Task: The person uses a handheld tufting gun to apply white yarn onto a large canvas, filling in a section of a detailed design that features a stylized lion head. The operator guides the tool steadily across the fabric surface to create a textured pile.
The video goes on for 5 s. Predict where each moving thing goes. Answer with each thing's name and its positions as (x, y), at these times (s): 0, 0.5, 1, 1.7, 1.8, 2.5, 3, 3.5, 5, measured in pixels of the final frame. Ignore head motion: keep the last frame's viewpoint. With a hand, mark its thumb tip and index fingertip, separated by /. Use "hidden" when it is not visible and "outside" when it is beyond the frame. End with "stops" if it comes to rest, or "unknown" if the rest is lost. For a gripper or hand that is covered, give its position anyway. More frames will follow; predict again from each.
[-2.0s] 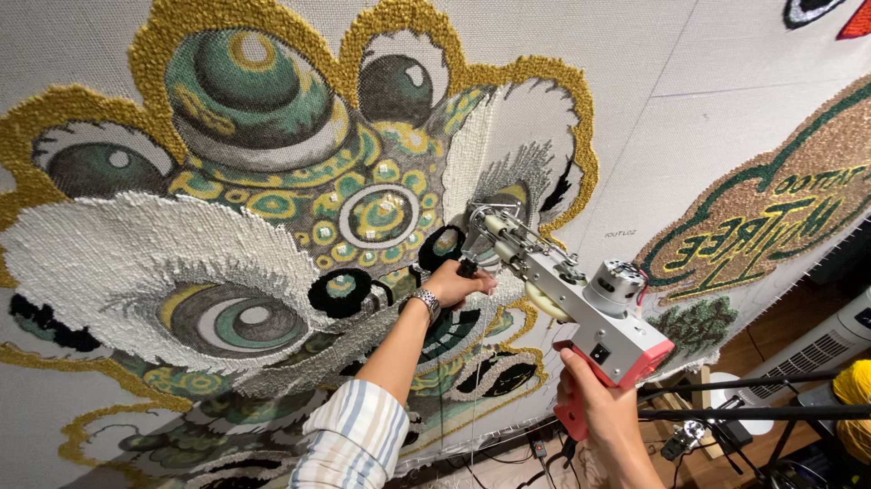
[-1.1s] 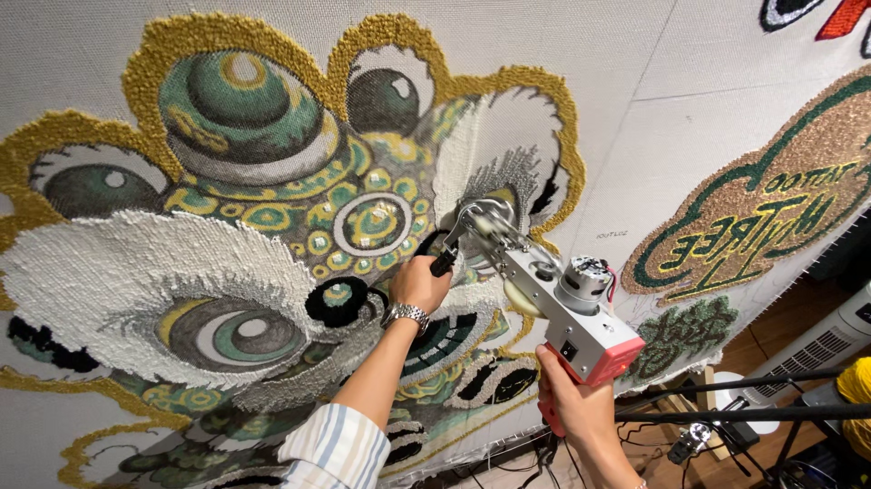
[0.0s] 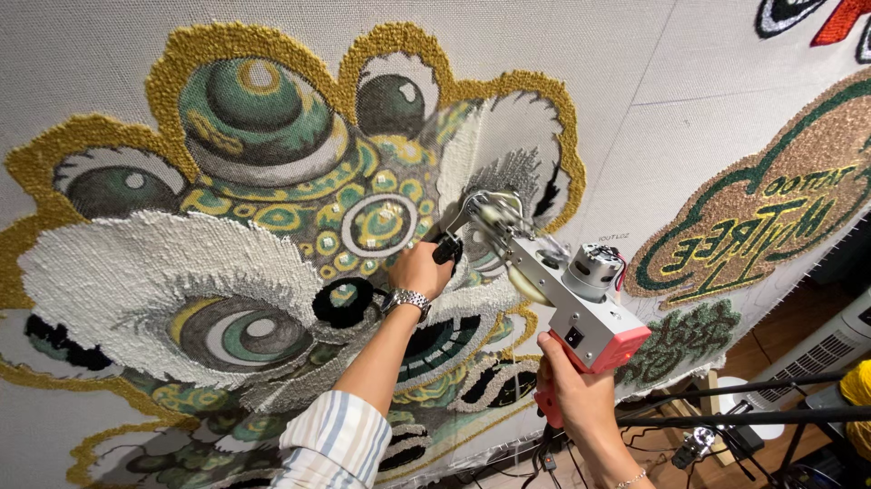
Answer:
silver and pink tufting gun: (558, 288) (560, 277) (569, 264) (581, 247) (581, 242) (596, 221) (603, 203) (639, 220) (649, 277)
left hand: (452, 261)/(443, 262) (454, 251)/(444, 253) (453, 243)/(445, 248) (458, 234)/(450, 231) (456, 230)/(451, 233) (453, 204)/(448, 205) (450, 185)/(444, 186) (516, 209)/(514, 192) (540, 290)/(539, 294)
right hand: (543, 339)/(546, 344) (548, 333)/(552, 340) (560, 321)/(562, 328) (574, 312)/(578, 318) (572, 308)/(576, 310) (581, 291)/(584, 294) (582, 273)/(585, 278) (625, 296)/(607, 284) (670, 342)/(646, 343)

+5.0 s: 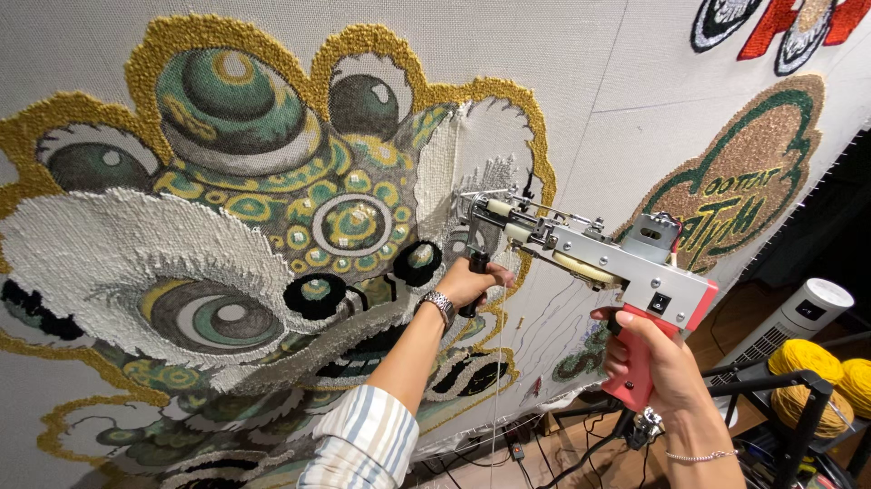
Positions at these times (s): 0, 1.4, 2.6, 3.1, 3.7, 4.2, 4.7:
silver and pink tufting gun: (606, 261) (544, 261) (551, 235) (560, 222) (569, 201) (576, 191) (577, 182)
left hand: (508, 276)/(508, 280) (465, 240)/(459, 247) (456, 217)/(443, 232) (459, 202)/(446, 215) (460, 178)/(445, 194) (461, 168)/(446, 188) (463, 161)/(447, 185)
right hand: (621, 316)/(602, 320) (529, 312)/(533, 319) (531, 291)/(536, 295) (540, 277)/(541, 287) (547, 258)/(548, 269) (550, 253)/(542, 260) (554, 248)/(543, 258)

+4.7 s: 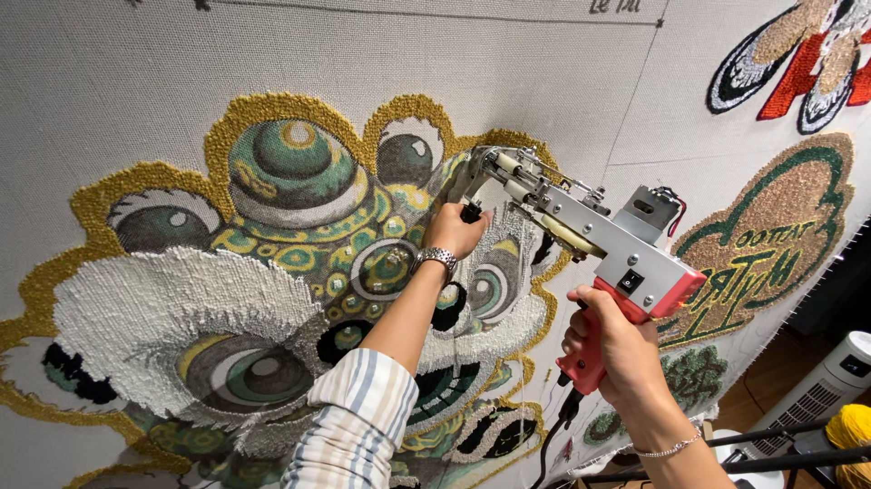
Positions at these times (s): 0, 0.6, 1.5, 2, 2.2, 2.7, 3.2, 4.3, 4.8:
silver and pink tufting gun: (600, 232) (599, 233) (694, 291) (649, 336) (595, 333) (520, 366) (517, 366) (649, 377) (614, 436)
white yarn strand: (520, 380) (520, 380) (520, 380) (520, 380) (520, 380) (520, 380) (520, 380) (602, 412) (718, 394)
left hand: (492, 215)/(477, 236) (490, 215)/(478, 234) (581, 291)/(578, 288) (542, 340)/(550, 338) (506, 365)/(513, 351) (462, 398)/(466, 398) (461, 396)/(463, 400) (556, 378)/(563, 400) (533, 394)/(530, 405)
right hand: (584, 291)/(574, 301) (582, 293)/(576, 302) (718, 362)/(683, 352) (694, 389)/(655, 391) (677, 336)/(690, 309) (481, 255)/(493, 250) (491, 267)/(495, 265) (642, 467)/(610, 431) outside

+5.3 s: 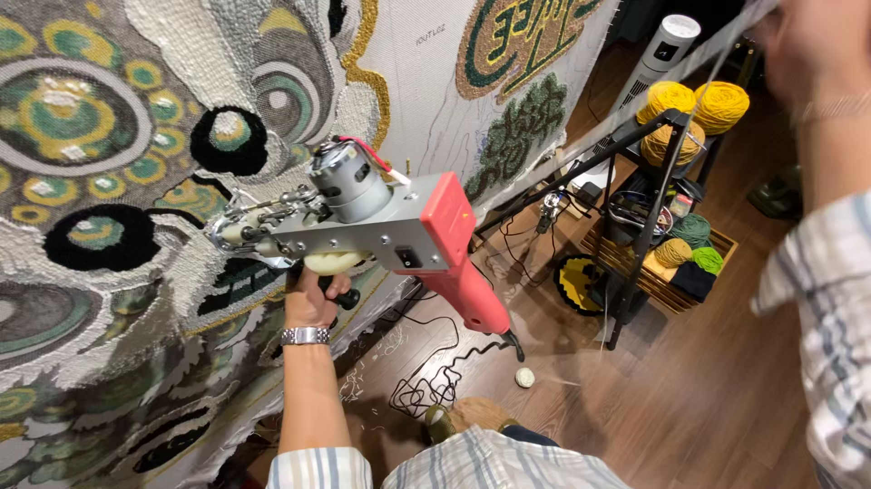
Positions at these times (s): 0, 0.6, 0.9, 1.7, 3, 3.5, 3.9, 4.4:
silver and pink tufting gun: (365, 234) (415, 230) (451, 185) (515, 171) (465, 141) (453, 140) (447, 138) (439, 131)
white yarn strand: (640, 102) (464, 316) (274, 288) stops
left hand: (319, 252)/(332, 253) (341, 262)/(347, 271) (364, 232)/(376, 238) (405, 221)/(414, 210) (365, 161)/(368, 169) (354, 159)/(355, 173) (348, 154)/(350, 171) (343, 149)/(346, 167)
right hand: (748, 31)/(746, 20) (560, 146)/(545, 110) (529, 207)/(510, 201) (559, 208)/(546, 216) (497, 192)/(494, 196) (475, 191)/(468, 198) (470, 191)/(461, 202) (461, 184)/(458, 190)

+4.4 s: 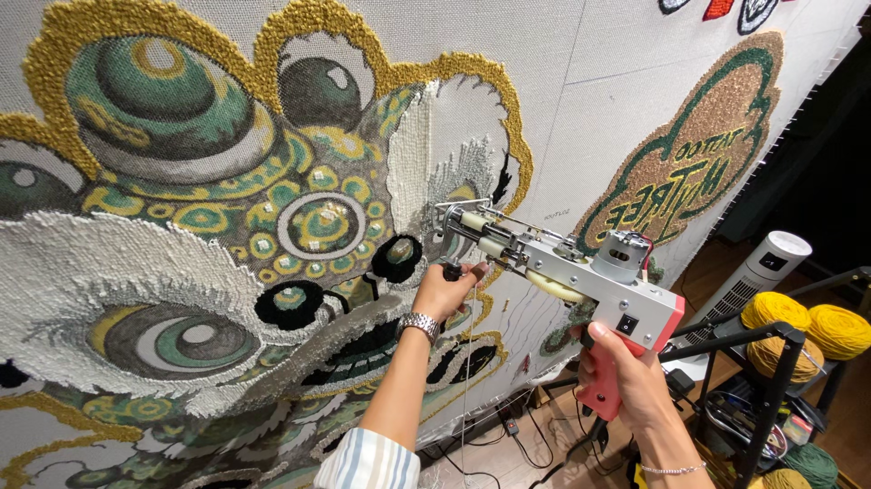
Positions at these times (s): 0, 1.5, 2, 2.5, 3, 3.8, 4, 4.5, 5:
silver and pink tufting gun: (577, 276) (499, 265) (501, 259) (507, 257) (510, 254) (593, 264) (610, 258) (586, 256) (577, 254)
left hand: (486, 267)/(479, 280) (405, 238)/(386, 245) (405, 233)/(384, 237) (405, 232)/(385, 229) (407, 230)/(387, 232) (499, 262)/(495, 268) (505, 255)/(502, 263) (490, 259)/(490, 266) (483, 262)/(476, 271)
right hand: (596, 328)/(585, 331) (491, 315)/(494, 327) (492, 311)/(495, 323) (496, 310)/(499, 321) (501, 310)/(504, 322) (617, 323)/(604, 306) (636, 324)/(601, 314) (608, 316)/(581, 314) (596, 312)/(570, 314)

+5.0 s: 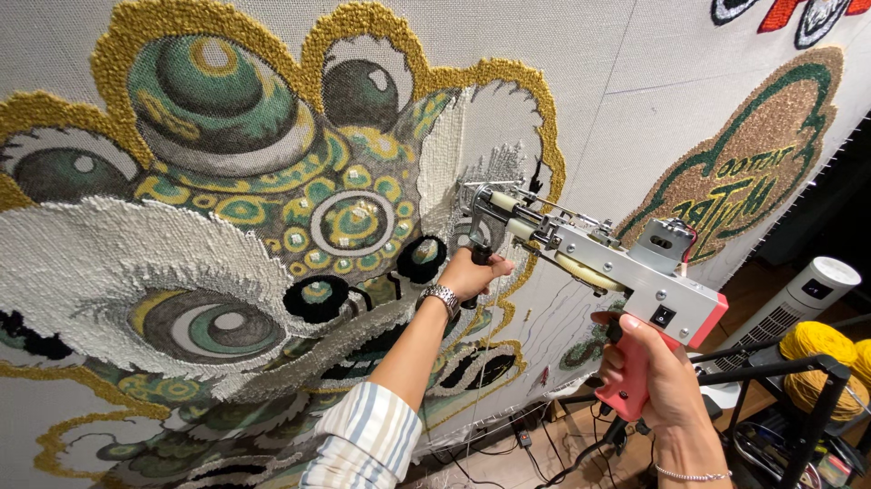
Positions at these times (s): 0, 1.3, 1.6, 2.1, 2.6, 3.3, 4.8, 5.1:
silver and pink tufting gun: (610, 262) (544, 257) (548, 245) (551, 236) (558, 227) (577, 208) (594, 178) (620, 190)
left hand: (511, 264)/(503, 272) (438, 225)/(424, 222) (438, 217)/(423, 210) (438, 203)/(424, 206) (437, 197)/(424, 194) (443, 178)/(427, 171) (447, 144)/(429, 146) (500, 169)/(487, 169)
right hand: (627, 322)/(599, 322) (532, 311)/(533, 323) (538, 302)/(543, 316) (540, 294)/(544, 307) (543, 285)/(549, 297) (561, 268)/(565, 281) (574, 243)/(563, 252) (608, 259)/(583, 262)

